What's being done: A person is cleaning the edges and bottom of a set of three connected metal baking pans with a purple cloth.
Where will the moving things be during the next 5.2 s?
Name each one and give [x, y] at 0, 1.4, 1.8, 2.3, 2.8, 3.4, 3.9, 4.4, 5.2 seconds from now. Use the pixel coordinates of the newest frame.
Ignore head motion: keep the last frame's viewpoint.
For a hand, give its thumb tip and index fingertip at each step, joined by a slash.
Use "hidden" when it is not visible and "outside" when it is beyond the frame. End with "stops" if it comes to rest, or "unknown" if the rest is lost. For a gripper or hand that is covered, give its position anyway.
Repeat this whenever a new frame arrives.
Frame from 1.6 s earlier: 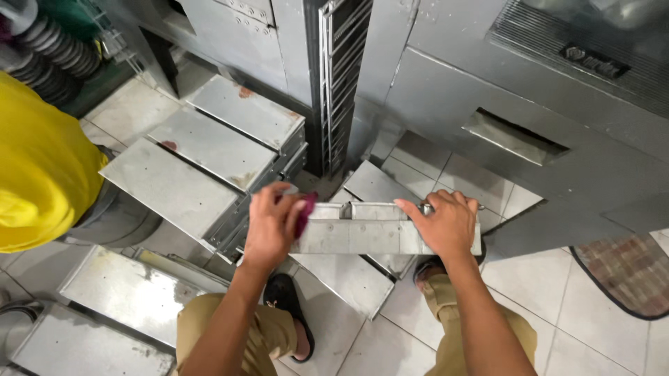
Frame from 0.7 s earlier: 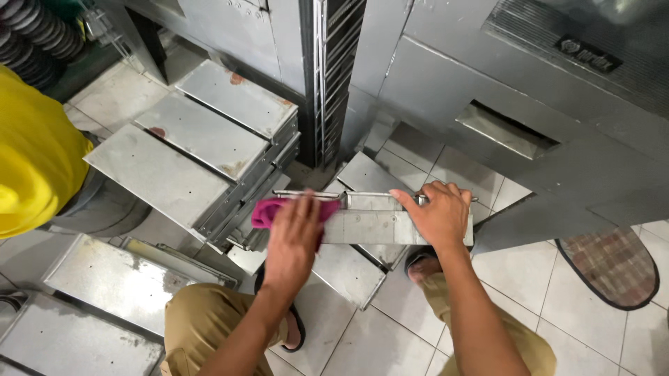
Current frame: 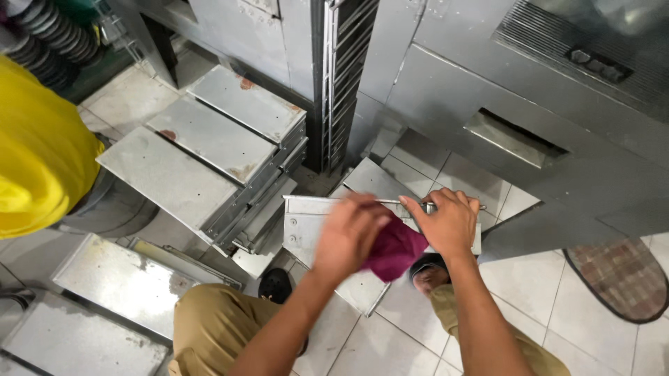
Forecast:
purple cloth: [393, 245] [404, 212] [418, 211] [441, 211] [500, 216] [383, 205] [391, 205] [368, 220] [477, 212]
left hand: [388, 222]/[385, 208] [361, 211]/[358, 205] [363, 204]/[359, 202] [359, 203]/[355, 205] [359, 197]/[355, 199] [357, 196]/[356, 196] [366, 198]/[359, 196] [364, 197]/[357, 196] [370, 202]/[362, 200]
right hand: [402, 202]/[427, 207] [402, 238]/[399, 227] [416, 228]/[410, 224] [446, 225]/[443, 220] [507, 230]/[511, 226] [386, 203]/[384, 191] [405, 200]/[403, 197] [353, 234]/[354, 217] [462, 220]/[467, 211]

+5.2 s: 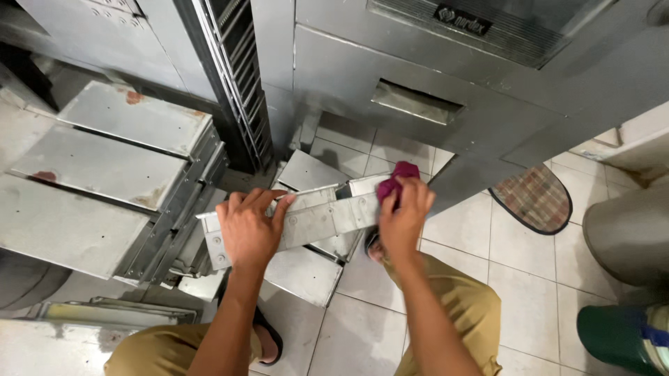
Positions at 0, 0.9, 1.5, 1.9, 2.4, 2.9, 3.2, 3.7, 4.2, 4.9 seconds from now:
set of three connected metal baking pans: [311, 217] [304, 218] [304, 213] [303, 210] [297, 200] [300, 207] [304, 210] [306, 215] [307, 230] [312, 235]
purple cloth: [397, 182] [323, 200] [335, 191] [272, 205] [247, 220] [243, 235] [305, 200] [336, 190] [370, 197] [399, 197]
left hand: [293, 199]/[284, 198] [289, 198]/[281, 198] [277, 186]/[275, 197] [242, 165]/[277, 182] [251, 156]/[260, 177] [244, 155]/[273, 187] [271, 181]/[276, 195] [282, 205]/[278, 200] [280, 213]/[281, 213] [278, 225]/[279, 225]
right hand: [386, 193]/[389, 183] [328, 221]/[319, 206] [345, 204]/[341, 190] [272, 231]/[269, 218] [241, 251]/[232, 238] [249, 250]/[233, 236] [315, 224]/[306, 221] [338, 225]/[332, 214] [371, 219]/[365, 208] [408, 188]/[408, 172]

